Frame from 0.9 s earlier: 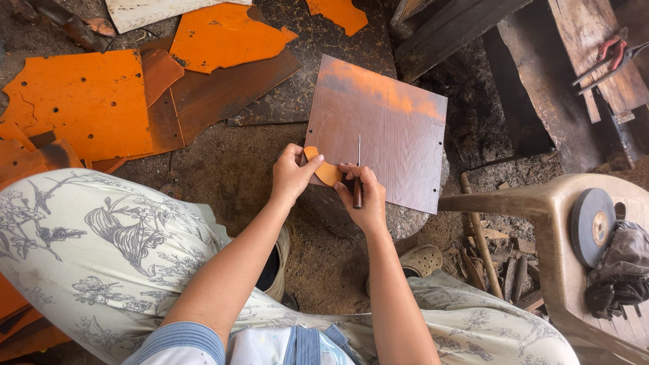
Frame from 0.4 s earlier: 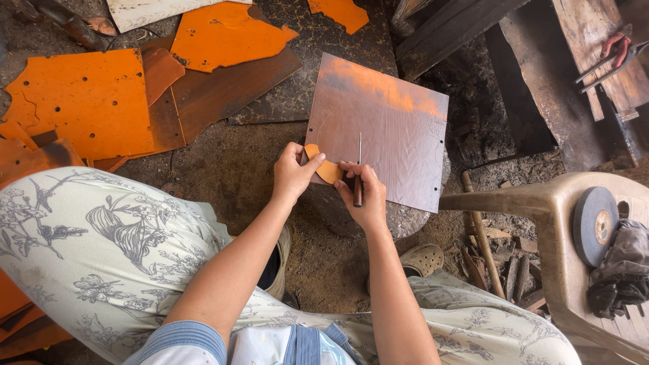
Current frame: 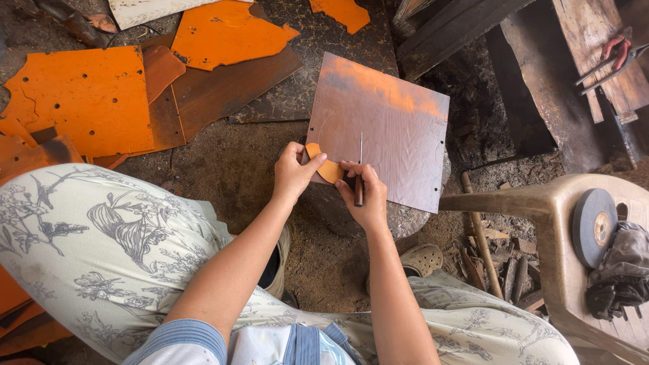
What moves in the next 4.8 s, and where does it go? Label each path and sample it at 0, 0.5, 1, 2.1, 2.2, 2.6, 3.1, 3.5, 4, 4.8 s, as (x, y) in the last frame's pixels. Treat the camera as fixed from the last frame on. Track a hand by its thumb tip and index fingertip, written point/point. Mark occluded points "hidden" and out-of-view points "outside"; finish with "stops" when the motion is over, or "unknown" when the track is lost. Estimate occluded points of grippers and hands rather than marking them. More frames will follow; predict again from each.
scribing awl with dark wooden handle: (360, 178) (361, 177) (358, 178) (352, 157) (351, 157) (351, 151) (353, 145) (366, 144) (375, 158) (362, 182)
right hand: (337, 181)/(351, 175) (339, 181)/(353, 174) (335, 182)/(351, 174) (352, 141)/(348, 151) (350, 141)/(347, 151) (347, 135)/(348, 148) (345, 128)/(351, 142) (358, 129)/(368, 142) (358, 148)/(366, 162) (352, 164)/(364, 178)

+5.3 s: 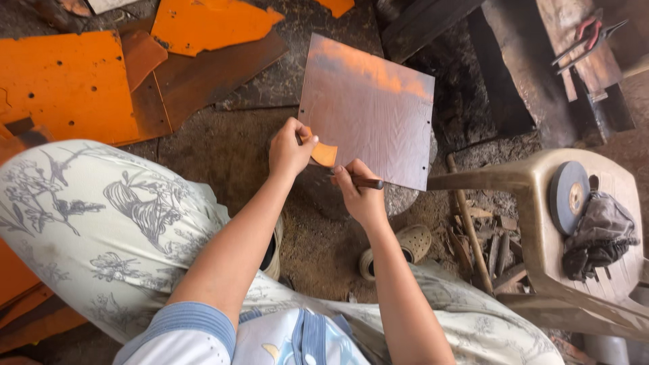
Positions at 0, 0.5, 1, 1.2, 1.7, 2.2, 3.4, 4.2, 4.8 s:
small curved orange template: (319, 151) (317, 154) (321, 156) (320, 157) (321, 158) (319, 157) (336, 160) (320, 151) (311, 160)
scribing awl with dark wooden handle: (354, 180) (341, 168) (394, 172) (372, 180) (366, 181) (370, 178) (356, 178) (398, 151) (347, 144)
left hand: (314, 141)/(302, 140) (315, 142)/(303, 139) (316, 144)/(304, 141) (317, 144)/(304, 142) (316, 144)/(304, 141) (316, 144)/(303, 142) (327, 155)/(326, 142) (340, 190)/(337, 183) (337, 190)/(335, 176)
right hand: (337, 173)/(338, 183) (327, 155)/(332, 167) (378, 159)/(379, 173) (360, 166)/(363, 178) (353, 169)/(357, 181) (358, 166)/(360, 180) (340, 173)/(349, 169) (384, 139)/(372, 142) (328, 138)/(337, 143)

